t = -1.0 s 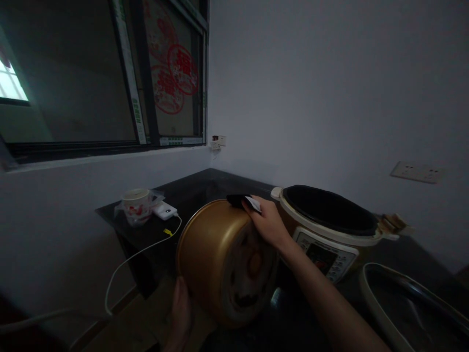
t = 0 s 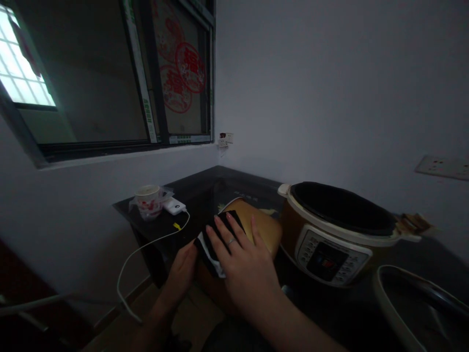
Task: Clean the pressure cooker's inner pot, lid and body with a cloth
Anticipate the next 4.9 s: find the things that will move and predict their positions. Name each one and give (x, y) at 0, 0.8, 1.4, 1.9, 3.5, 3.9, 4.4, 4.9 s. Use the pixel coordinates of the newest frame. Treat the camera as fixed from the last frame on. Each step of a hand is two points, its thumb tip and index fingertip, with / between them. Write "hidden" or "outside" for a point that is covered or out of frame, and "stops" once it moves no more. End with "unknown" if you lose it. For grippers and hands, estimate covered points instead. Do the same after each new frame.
black and white cloth: (218, 242) (256, 202) (224, 247) (263, 207) (245, 231) (225, 250) (228, 225) (263, 204)
left hand: (201, 238)/(208, 238) (194, 250)/(204, 246) (207, 243)/(215, 243) (198, 254)/(208, 251) unknown
right hand: (216, 259)/(203, 228) (254, 206)/(253, 215) (212, 264)/(211, 230) (260, 209)/(254, 209) (251, 246)/(236, 217) (211, 265)/(211, 233) (231, 237)/(222, 213) (263, 208)/(257, 214)

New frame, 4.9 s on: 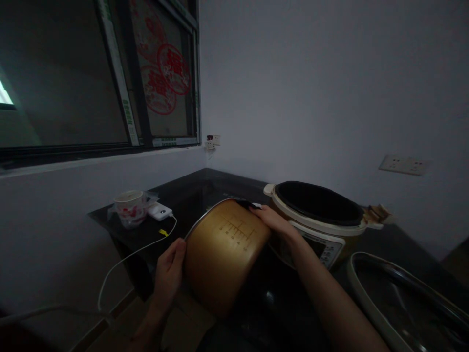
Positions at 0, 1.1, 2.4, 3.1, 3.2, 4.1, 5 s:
black and white cloth: (249, 205) (220, 227) (212, 257) (250, 218) (254, 214) (217, 222) (253, 211)
left hand: (186, 241)/(187, 257) (189, 244)/(191, 257) (186, 251)/(193, 249) (181, 257)/(191, 255) (180, 255)/(190, 256) (206, 221)/(209, 231) (175, 244)/(181, 246)
right hand: (249, 209)/(244, 215) (221, 242)/(209, 215) (212, 270)/(199, 245) unknown

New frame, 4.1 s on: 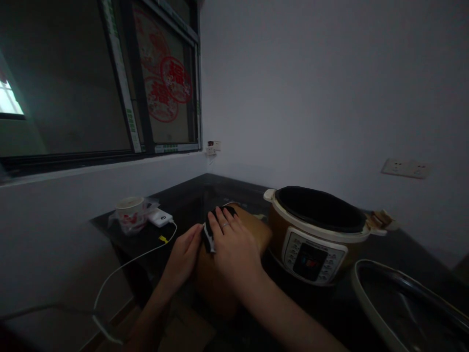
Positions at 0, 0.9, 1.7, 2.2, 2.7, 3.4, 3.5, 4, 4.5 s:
golden inner pot: (229, 256) (220, 264) (220, 259) (220, 261) (217, 261) (226, 254) (224, 255) (224, 256) (214, 259)
black and white cloth: (216, 229) (253, 217) (237, 219) (268, 268) (257, 223) (205, 239) (210, 232) (249, 210) hidden
left hand: (205, 228)/(208, 238) (174, 251)/(181, 253) (185, 247)/(191, 246) (174, 254)/(183, 248) (201, 220)/(205, 225) (195, 225)/(201, 226) (195, 228)/(204, 228) (190, 235)/(198, 235) (179, 234)/(184, 234)
right hand: (214, 236)/(209, 213) (245, 218)/(242, 224) (245, 228)/(235, 210) (260, 245)/(258, 247) (255, 221)/(251, 224) (197, 252)/(192, 229) (211, 242)/(204, 220) (248, 213)/(243, 212) unknown

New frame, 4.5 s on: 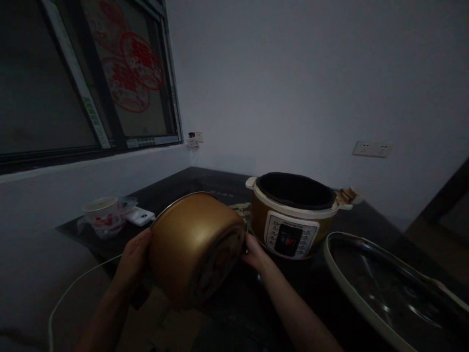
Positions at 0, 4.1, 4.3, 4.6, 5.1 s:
golden inner pot: (196, 249) hidden hidden (221, 257) (221, 257)
black and white cloth: hidden (263, 242) (254, 217) (249, 213) (266, 276)

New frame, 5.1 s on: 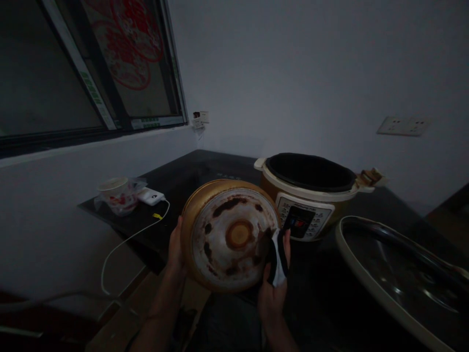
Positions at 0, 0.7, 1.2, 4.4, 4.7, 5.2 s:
black and white cloth: (276, 256) (206, 251) (246, 190) (223, 201) (250, 196) (256, 252)
right hand: (270, 258)/(287, 235) (204, 268)/(183, 246) (252, 200)/(243, 175) (216, 217)/(209, 189) (252, 208)/(252, 179) (250, 264)/(253, 237)

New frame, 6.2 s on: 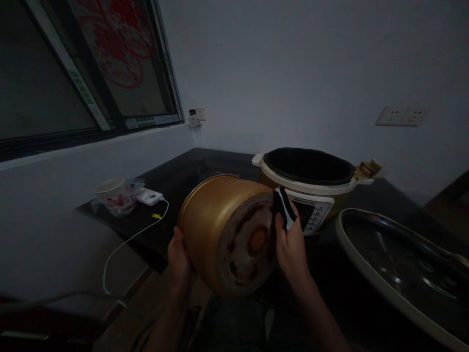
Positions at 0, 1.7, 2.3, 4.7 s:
golden inner pot: (227, 234) (220, 226) (223, 233) (223, 225)
black and white cloth: (284, 208) (208, 242) (269, 205) (232, 263)
left hand: (179, 225)/(193, 233) (173, 231)/(187, 225) (176, 228)/(189, 227) (178, 225)/(188, 219)
right hand: (276, 216)/(281, 194) (205, 266)/(198, 222) (262, 215)/(271, 189) (228, 282)/(223, 246)

